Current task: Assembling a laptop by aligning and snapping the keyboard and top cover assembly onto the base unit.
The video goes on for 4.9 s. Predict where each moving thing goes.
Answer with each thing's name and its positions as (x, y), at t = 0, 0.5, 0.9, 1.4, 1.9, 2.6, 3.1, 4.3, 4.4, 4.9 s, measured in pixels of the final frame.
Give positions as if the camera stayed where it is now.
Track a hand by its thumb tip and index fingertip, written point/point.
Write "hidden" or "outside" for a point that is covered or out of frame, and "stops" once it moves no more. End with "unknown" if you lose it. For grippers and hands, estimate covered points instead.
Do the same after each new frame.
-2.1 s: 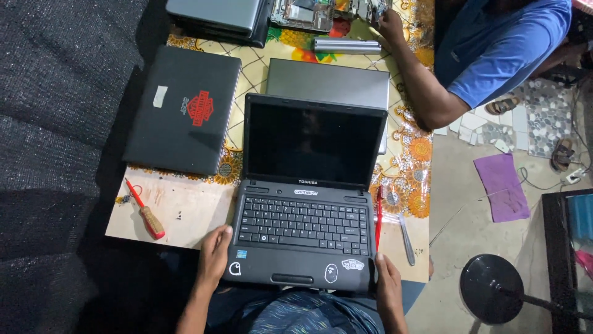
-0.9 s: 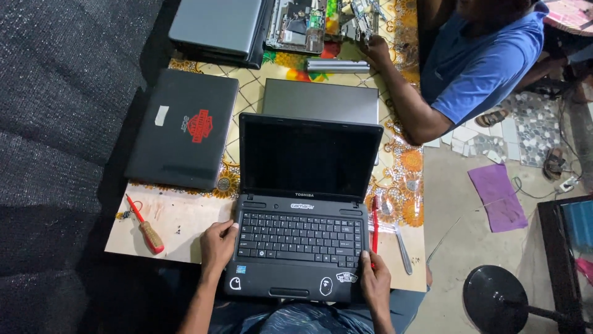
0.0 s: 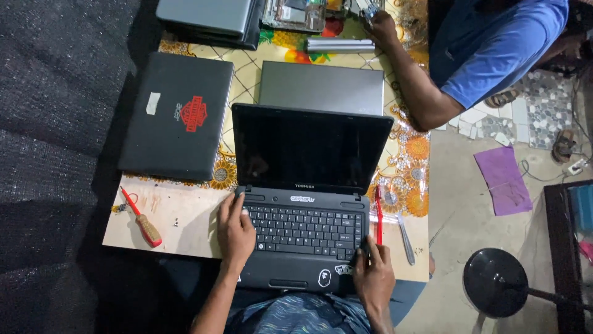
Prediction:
left hand: (243, 213)/(243, 194) (263, 210)/(252, 189) (264, 209)/(252, 189) (300, 211)/(300, 194) (330, 223)/(329, 200) stops
right hand: (358, 254)/(370, 236) (333, 211)/(340, 195) (332, 209)/(340, 195) (332, 209)/(340, 195) (342, 221)/(355, 203) (340, 224)/(354, 205) (368, 228)/(374, 213) (364, 257)/(370, 233) (365, 269)/(371, 243) (365, 291)/(369, 262)

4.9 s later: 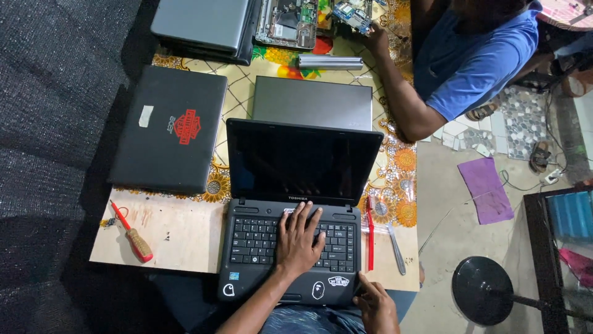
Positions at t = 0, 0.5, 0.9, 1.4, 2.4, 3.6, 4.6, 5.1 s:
left hand: (324, 234)/(321, 209) (324, 233)/(321, 209) (323, 234)/(320, 209) (318, 304)/(315, 311) (285, 302)/(294, 300) (300, 295)/(304, 295) (214, 282)/(223, 282) (214, 281)/(219, 285)
right hand: (357, 302)/(360, 272) (359, 303)/(360, 273) (349, 298)/(359, 286) (350, 297)/(350, 292) (354, 296)/(355, 298) (328, 292)/(324, 315) (361, 290)/(348, 286) (356, 292)/(347, 288)

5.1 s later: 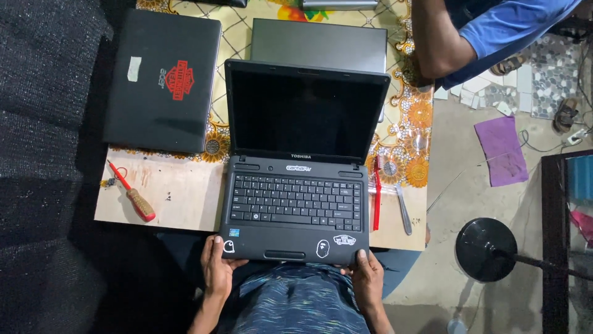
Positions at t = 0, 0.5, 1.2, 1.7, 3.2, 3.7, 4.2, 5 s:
black Toshiba laptop with stickers: (299, 165) (298, 163) (299, 165) (299, 165) (299, 164) (299, 163) (300, 164) (290, 191)
left hand: (219, 239)/(224, 243) (220, 235)/(222, 233) (229, 180)/(223, 168) (232, 163)/(229, 157) (234, 164)/(228, 146) (314, 187)/(316, 170) (338, 202)/(332, 172) (338, 202)/(328, 178)
right hand: (361, 250)/(352, 247) (356, 247)/(349, 262) (360, 203)/(365, 183) (365, 184)/(367, 167) (366, 180)/(365, 158) (358, 177)/(367, 161) (359, 102)/(361, 92) (356, 173)/(353, 171)

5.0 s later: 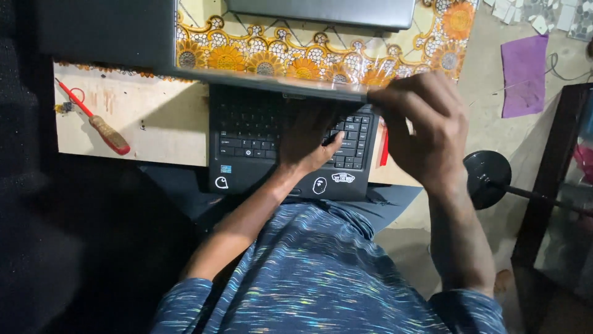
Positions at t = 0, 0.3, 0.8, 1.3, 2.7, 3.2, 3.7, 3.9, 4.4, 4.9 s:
black Toshiba laptop with stickers: (287, 121) (292, 129) (291, 140) (292, 139) (295, 137) (294, 138) (293, 138) (295, 136) (297, 130) (298, 138)
left hand: (345, 134)/(335, 105) (327, 160)/(318, 139) (190, 194)/(194, 189) (191, 188)/(205, 179) (215, 192)/(206, 178) (215, 188)/(205, 175) (216, 171)/(207, 155) (209, 164)/(202, 151) (197, 153)/(197, 138) (231, 149)/(211, 142)
right hand: (378, 97)/(375, 94) (362, 156)/(356, 152) (343, 205)/(331, 202) (331, 210)/(320, 202) (338, 204)/(344, 190) (371, 192)/(369, 178) (364, 190)/(370, 175) (379, 186)/(380, 168) (391, 170)/(381, 159) (359, 178)/(358, 161)

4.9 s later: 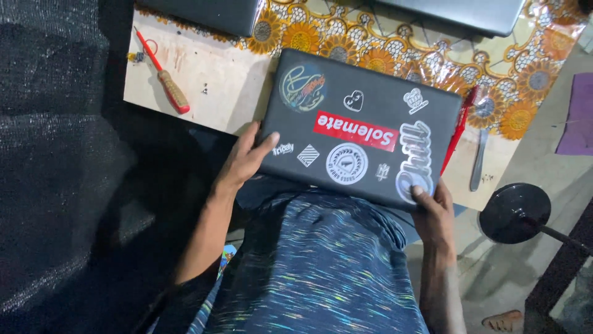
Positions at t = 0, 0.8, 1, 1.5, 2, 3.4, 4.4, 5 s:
black Toshiba laptop with stickers: (358, 132) (385, 142) (379, 145) (368, 156) (367, 155) (385, 155) (377, 161) (356, 155)
left hand: (291, 130)/(265, 118) (288, 122)/(285, 84) (282, 121)/(282, 76) (281, 138)/(280, 82) (292, 138)/(282, 78) (361, 117)/(336, 103) (381, 125)/(349, 134) (233, 93)/(255, 57)
right hand: (414, 186)/(415, 169) (409, 188)/(414, 184) (411, 192)/(409, 198) (397, 182)/(422, 171) (433, 211)/(481, 192) (392, 185)/(437, 158) (380, 195)/(426, 181) (376, 189)/(434, 184)

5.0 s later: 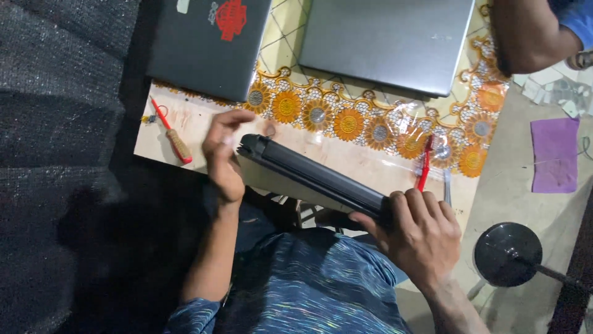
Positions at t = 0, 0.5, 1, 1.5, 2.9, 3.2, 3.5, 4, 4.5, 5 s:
black Toshiba laptop with stickers: (332, 187) (327, 185) (324, 185) (326, 185) (249, 116) (203, 51) (182, 17) (201, 6) (205, 7) (207, 10)
left hand: (231, 139)/(248, 114) (251, 158)/(269, 133) (236, 154)/(268, 138) (269, 183)/(273, 136) (195, 166)/(202, 154) (156, 111)/(166, 96) (158, 72)/(161, 63) (181, 61)/(180, 49) (185, 70)/(185, 56) (186, 70)/(187, 58)
right hand: (351, 215)/(397, 208) (352, 215)/(398, 204) (351, 216)/(396, 208) (353, 214)/(399, 205) (397, 127)/(403, 120) (332, 182)/(337, 169) (327, 182)/(334, 168) stops

